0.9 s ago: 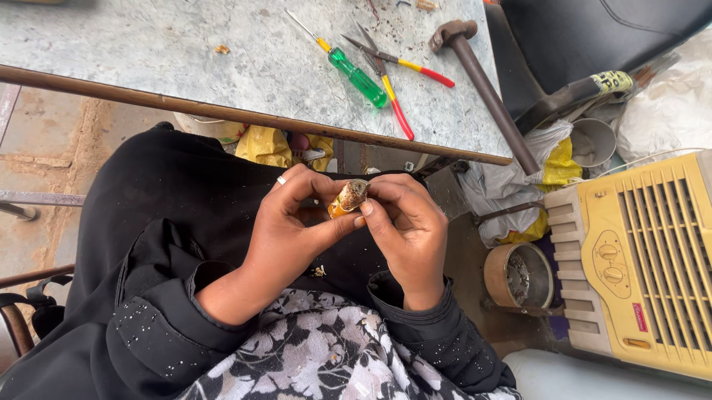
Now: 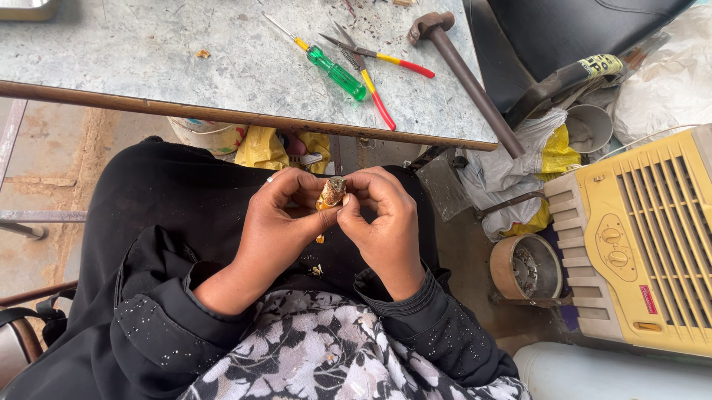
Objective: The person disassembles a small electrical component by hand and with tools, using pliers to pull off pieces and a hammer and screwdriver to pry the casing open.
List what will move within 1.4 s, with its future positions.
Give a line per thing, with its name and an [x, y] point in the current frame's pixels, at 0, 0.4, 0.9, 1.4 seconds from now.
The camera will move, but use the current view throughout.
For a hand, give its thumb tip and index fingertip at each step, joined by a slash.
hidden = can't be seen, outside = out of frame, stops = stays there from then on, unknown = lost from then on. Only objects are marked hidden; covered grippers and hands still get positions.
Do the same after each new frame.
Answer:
left hand: [341, 209]/[326, 193] [337, 210]/[316, 189] [333, 214]/[310, 198] [333, 208]/[304, 192]
right hand: [348, 196]/[344, 185] [347, 201]/[336, 189] [336, 209]/[335, 202] [344, 206]/[332, 196]

